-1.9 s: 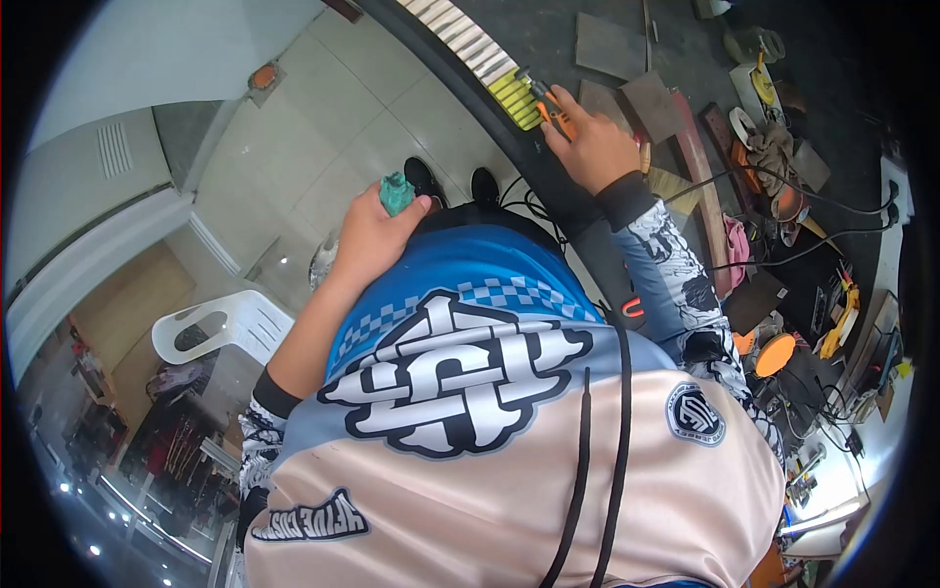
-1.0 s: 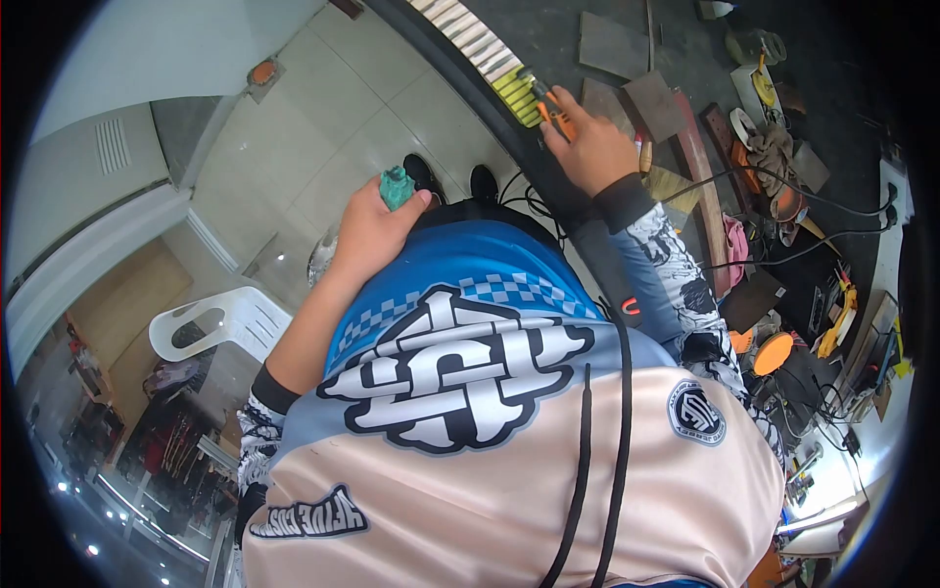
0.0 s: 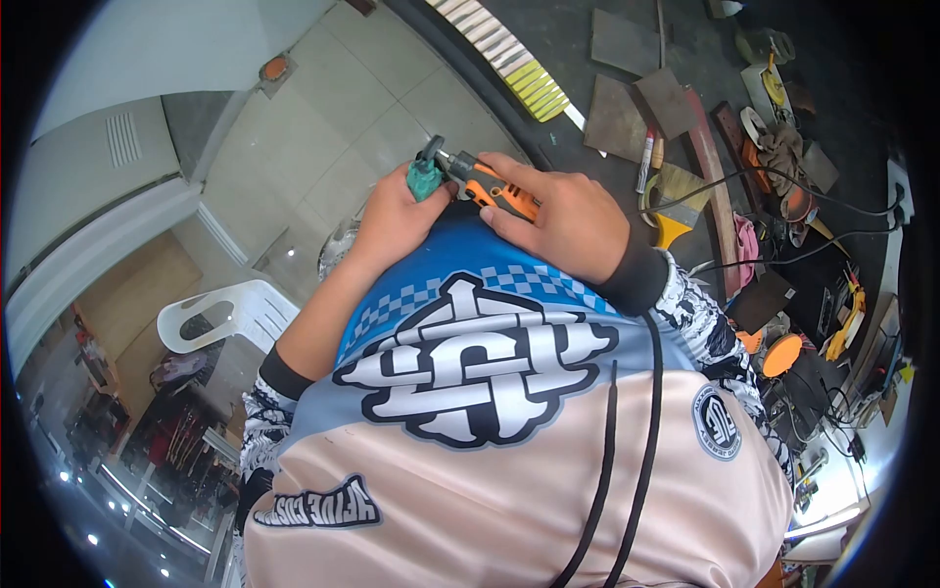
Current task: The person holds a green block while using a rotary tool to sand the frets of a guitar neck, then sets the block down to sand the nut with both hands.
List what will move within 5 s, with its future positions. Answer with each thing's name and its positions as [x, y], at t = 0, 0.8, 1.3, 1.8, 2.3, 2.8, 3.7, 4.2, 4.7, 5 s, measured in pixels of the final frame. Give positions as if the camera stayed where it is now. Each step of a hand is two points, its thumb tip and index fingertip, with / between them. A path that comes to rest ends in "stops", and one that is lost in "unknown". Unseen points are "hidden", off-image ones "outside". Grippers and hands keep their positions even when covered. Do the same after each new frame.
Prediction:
orange and black rotary tool: [505, 194] [575, 114] [556, 129] [591, 111] [519, 199] [571, 152] [568, 131] [568, 128] [588, 118] [549, 164]
left hand: [454, 186]/[441, 181] [440, 190]/[419, 198] [442, 188]/[421, 198] [443, 189]/[422, 193] [464, 189]/[449, 186] [456, 193]/[435, 196] [455, 194]/[432, 204] [451, 193]/[429, 201] [450, 192]/[430, 199] [457, 193]/[438, 195]
right hand: [495, 219]/[487, 160] [562, 121]/[571, 82] [545, 135]/[551, 94] [574, 117]/[589, 77] [506, 222]/[500, 161] [553, 161]/[562, 117] [557, 138]/[563, 100] [557, 134]/[565, 97] [576, 122]/[588, 87] [535, 177]/[538, 126]

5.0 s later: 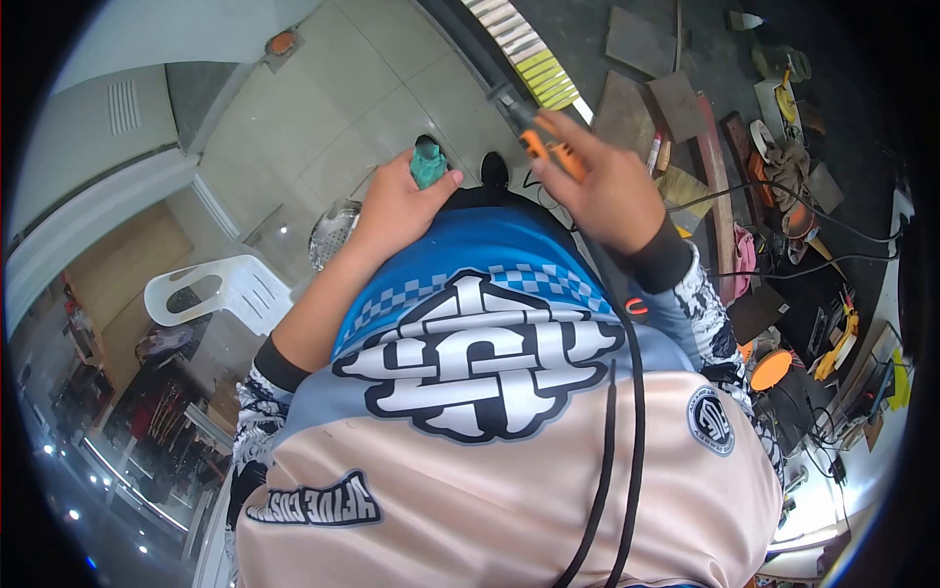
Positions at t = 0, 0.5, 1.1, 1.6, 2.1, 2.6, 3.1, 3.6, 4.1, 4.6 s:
green polishing compound block: [427, 165] [429, 169] [423, 171] [424, 173] [421, 173] [418, 175] [443, 178] [446, 184] [436, 178] [438, 182]
orange and black rotary tool: [557, 153] [511, 189] [602, 125] [597, 121] [569, 142] [608, 117] [547, 188] [541, 201] [601, 137] [600, 129]
left hand: [459, 175]/[439, 176] [459, 177]/[446, 174] [456, 180]/[432, 184] [456, 183]/[431, 184] [454, 181]/[431, 187] [452, 185]/[428, 189] [472, 190]/[452, 187] stops
right hand: [542, 165]/[549, 114] [505, 213]/[497, 150] [587, 132]/[596, 93] [586, 129]/[596, 90] [557, 150]/[566, 107] [593, 120]/[608, 84] [535, 209]/[530, 146] [533, 224]/[519, 164] [584, 143]/[597, 104] [589, 137]/[602, 102]

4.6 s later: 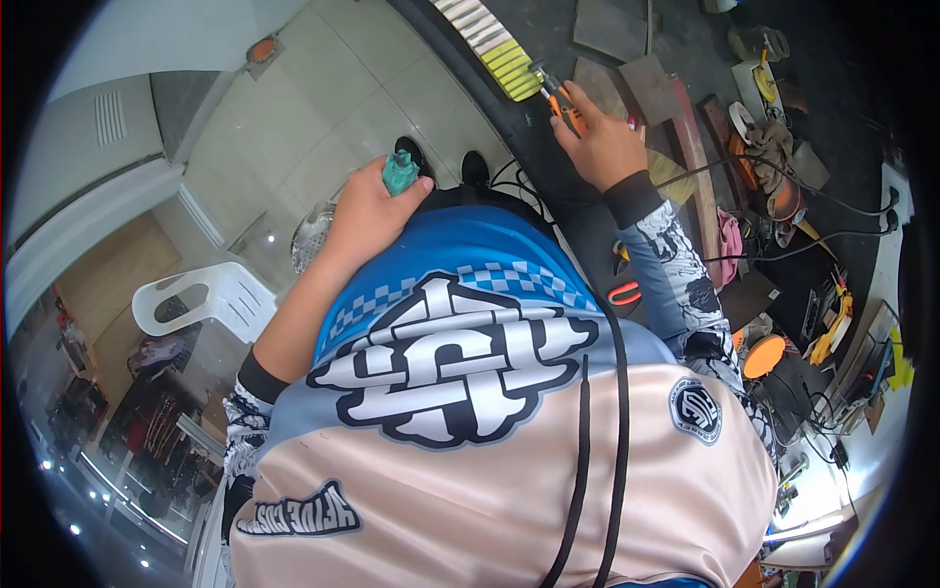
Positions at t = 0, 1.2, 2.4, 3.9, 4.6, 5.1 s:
orange and black rotary tool: [567, 113] [582, 108] [510, 164] [549, 134] [568, 132] [487, 187]
right hand: [556, 122]/[568, 86] [566, 113]/[581, 78] [500, 183]/[497, 127] [539, 144]/[550, 103] [552, 143]/[563, 98] [478, 211]/[471, 151]

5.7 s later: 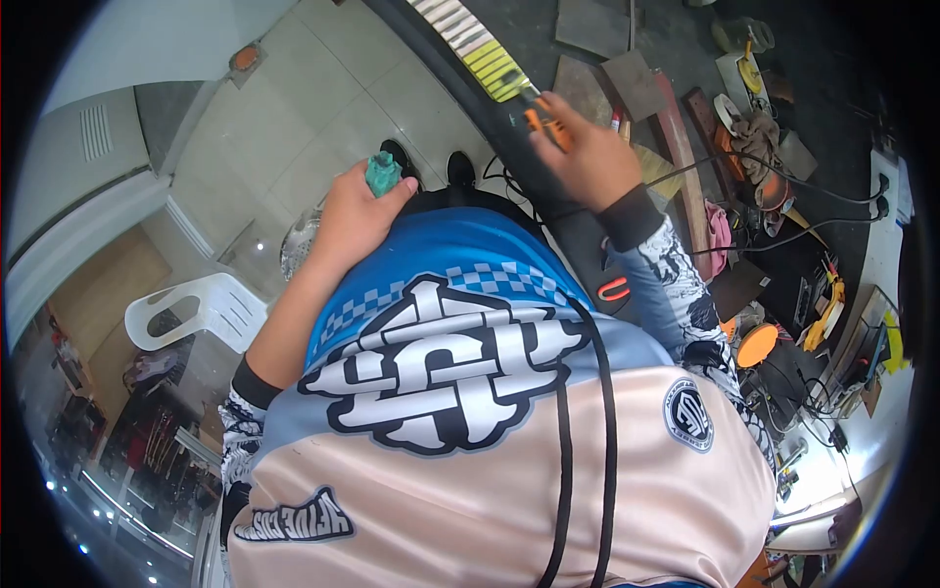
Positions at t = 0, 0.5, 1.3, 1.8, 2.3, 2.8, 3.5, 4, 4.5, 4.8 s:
green polishing compound block: [382, 175] [380, 180] [378, 182] [377, 183] [380, 179] [375, 178] [376, 171] [366, 165] [360, 162] [345, 131]
orange and black rotary tool: [552, 128] [561, 124] [534, 146] [564, 119] [540, 144] [558, 126] [531, 145] [563, 117] [568, 116] [601, 142]
right hand: [534, 140]/[542, 98] [551, 135]/[562, 94] [525, 154]/[534, 112] [550, 127]/[566, 90] [531, 153]/[541, 110] [546, 136]/[562, 98] [523, 153]/[531, 111] [549, 125]/[566, 89] [555, 122]/[573, 89] [587, 132]/[615, 111]

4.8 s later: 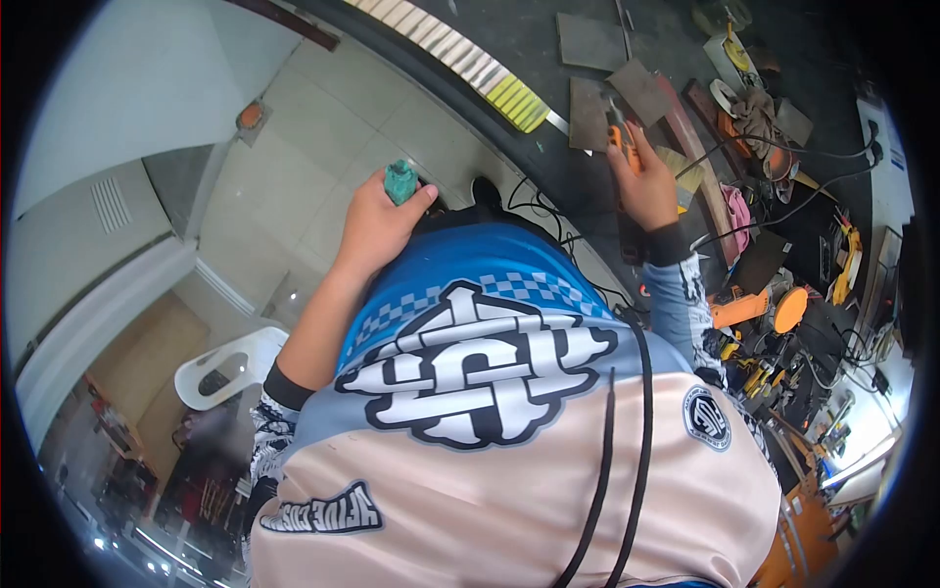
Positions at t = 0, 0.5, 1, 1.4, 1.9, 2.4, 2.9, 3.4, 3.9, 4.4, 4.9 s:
green polishing compound block: [399, 182] [382, 109] [399, 11] [316, 36] [263, 16] [269, 20] [264, 18] [252, 43] stops
orange and black rotary tool: [624, 154] [634, 258] [632, 213] [507, 45] outside outside outside outside outside outside outside
left hand: [431, 189]/[414, 192] [395, 122]/[377, 98] [415, 26]/[394, 10] [328, 38]/[323, 41] [271, 12]/[271, 19] [279, 19]/[280, 24] [276, 11]/[275, 21] [263, 37]/[254, 54] [258, 44]/[249, 60] [258, 44]/[251, 63] [264, 39]/[257, 56]
right hand: [611, 149]/[630, 122] [653, 226]/[639, 221] [652, 182]/[645, 167] [491, 34]/[516, 10] outside outside outside outside outside outside outside

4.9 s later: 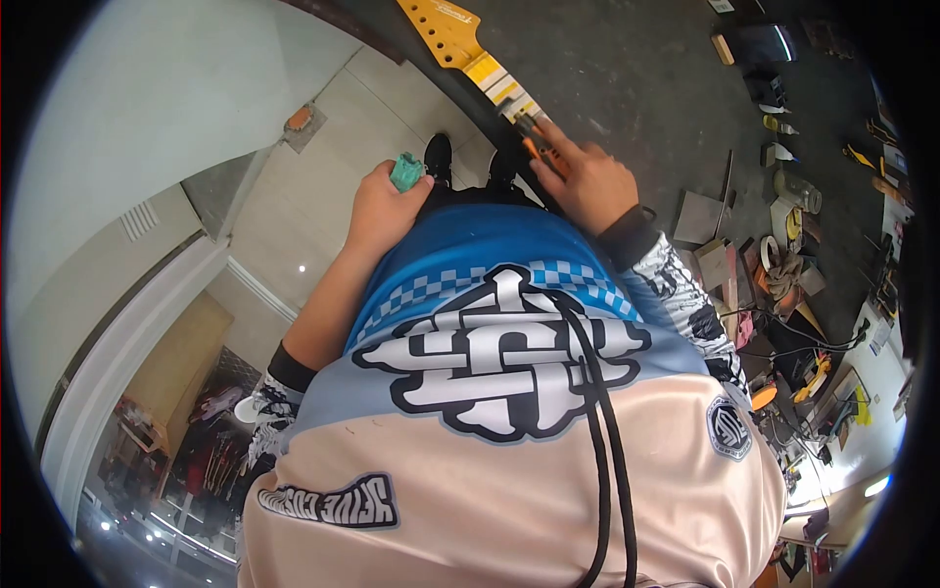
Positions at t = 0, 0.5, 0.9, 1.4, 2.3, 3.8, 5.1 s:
green polishing compound block: [405, 173] [431, 170] [435, 170] [422, 171] [423, 169] [425, 205] [462, 207]
orange and black rotary tool: [546, 153] [523, 181] [511, 183] [555, 143] [574, 141] [560, 174] [543, 235]
left hand: [431, 178]/[409, 182] [454, 182]/[432, 178] [459, 182]/[438, 177] [449, 178]/[425, 182] [450, 179]/[424, 181] [451, 213]/[429, 215] [488, 221]/[465, 215]
right hand: [540, 167]/[543, 120] [511, 198]/[509, 147] [502, 201]/[497, 153] [548, 156]/[553, 113] [560, 148]/[573, 107] [555, 186]/[556, 143] [535, 253]/[531, 207]

